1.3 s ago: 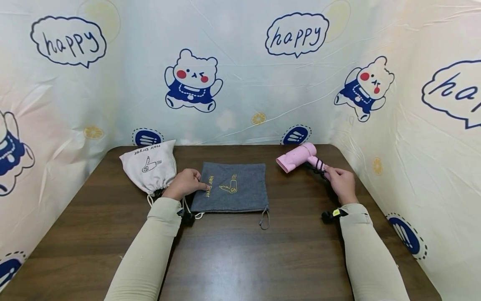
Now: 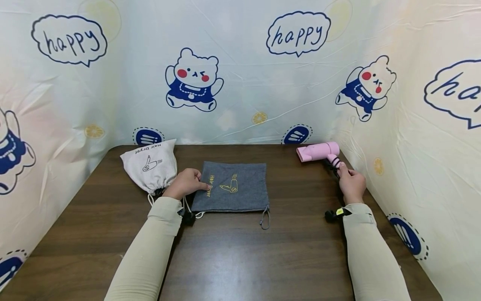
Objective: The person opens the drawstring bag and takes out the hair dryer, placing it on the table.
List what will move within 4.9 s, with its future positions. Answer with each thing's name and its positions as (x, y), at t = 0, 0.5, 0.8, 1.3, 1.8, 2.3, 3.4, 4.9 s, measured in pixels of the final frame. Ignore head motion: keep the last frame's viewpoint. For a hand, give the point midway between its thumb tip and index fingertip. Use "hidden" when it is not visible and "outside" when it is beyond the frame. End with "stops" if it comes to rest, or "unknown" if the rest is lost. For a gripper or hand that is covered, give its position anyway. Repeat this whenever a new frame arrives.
gray drawstring bag: (232, 186) (232, 186) (232, 186) (232, 186) (232, 186) (236, 186) (239, 186) (264, 180)
left hand: (196, 185) (196, 185) (196, 185) (196, 186) (197, 185) (203, 183) (218, 203) (238, 191)
right hand: (336, 166) (339, 167) (338, 167) (337, 167) (336, 169) (312, 161) (247, 196) (267, 194)

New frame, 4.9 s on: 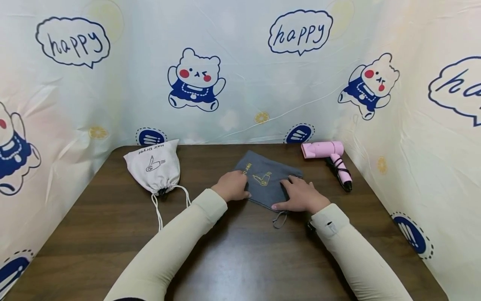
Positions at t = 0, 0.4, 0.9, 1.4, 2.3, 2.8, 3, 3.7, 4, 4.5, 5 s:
gray drawstring bag: (267, 180) (274, 178) (283, 177) (292, 177) (302, 176) stops
left hand: (240, 191) (248, 187) (256, 184) (263, 181) (274, 177) (276, 176) (276, 176) (276, 176) (276, 173) (251, 164) (220, 158)
right hand: (270, 193) (276, 193) (283, 192) (292, 191) (301, 190) (303, 188) (303, 189) (304, 189) (302, 190) (271, 177) (241, 174)

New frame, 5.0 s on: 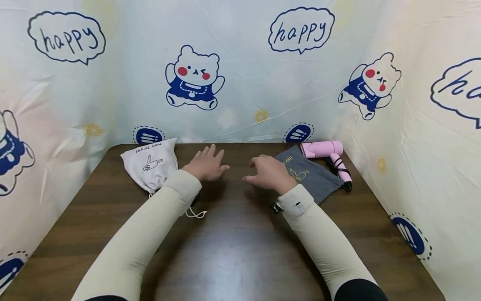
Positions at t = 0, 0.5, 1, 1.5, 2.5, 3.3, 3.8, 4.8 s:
white drawstring bag: (151, 165) (151, 165) (151, 165) (153, 165) (153, 164) (153, 165) (154, 166) (162, 168)
left hand: (219, 158) (187, 154) (165, 158) (147, 152) (142, 160) (141, 159) (141, 159) (149, 163)
right hand: (240, 174) (206, 176) (183, 178) (167, 177) (151, 184) (152, 188) (154, 190) (164, 193)

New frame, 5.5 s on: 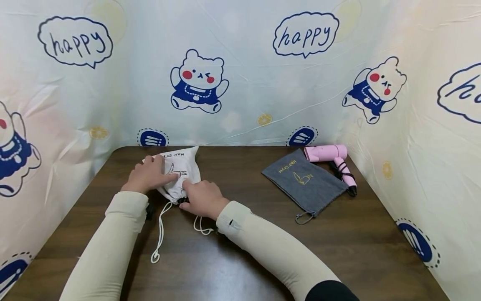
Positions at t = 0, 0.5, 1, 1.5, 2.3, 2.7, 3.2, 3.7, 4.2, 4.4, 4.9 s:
white drawstring bag: (174, 172) (182, 176) (189, 179) (196, 182) (203, 187) (204, 188) (209, 192) (218, 196) (219, 196) (220, 196) (223, 199)
left hand: (162, 167) (169, 170) (177, 174) (183, 177) (190, 183) (191, 184) (197, 187) (205, 190) (207, 191) (207, 191) (210, 195)
right hand: (176, 200) (183, 203) (192, 208) (198, 212) (206, 219) (208, 220) (213, 224) (223, 226) (226, 227) (227, 227) (231, 230)

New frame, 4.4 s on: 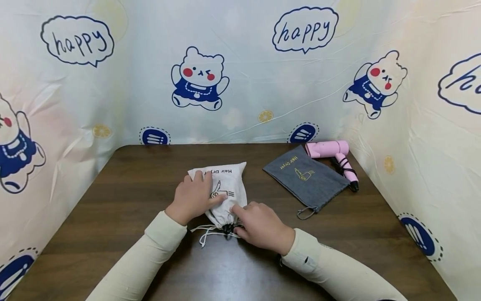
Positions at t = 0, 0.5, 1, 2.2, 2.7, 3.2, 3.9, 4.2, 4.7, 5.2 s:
white drawstring bag: (221, 192) (225, 196) (227, 198) (227, 197) (228, 197) (229, 189) (230, 182) stops
left hand: (208, 187) (212, 191) (215, 193) (209, 230) (211, 227) (213, 220) (216, 209) stops
right hand: (228, 222) (232, 226) (235, 227) (239, 229) (238, 229) (238, 218) (239, 204) stops

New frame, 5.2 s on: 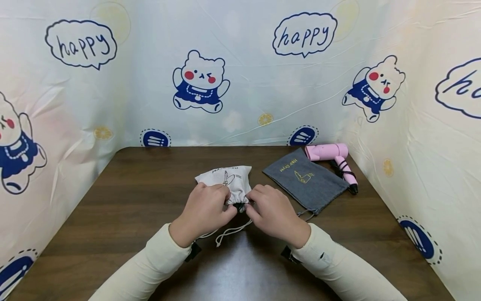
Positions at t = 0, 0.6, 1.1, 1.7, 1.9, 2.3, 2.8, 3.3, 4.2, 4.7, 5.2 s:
left hand: (218, 208) (217, 207) (216, 207) (215, 205) (215, 206) (214, 205) (214, 204) (213, 203) (208, 199) stops
right hand: (240, 204) (240, 204) (241, 203) (241, 203) (241, 203) (242, 202) (243, 201) (244, 200) (246, 198) stops

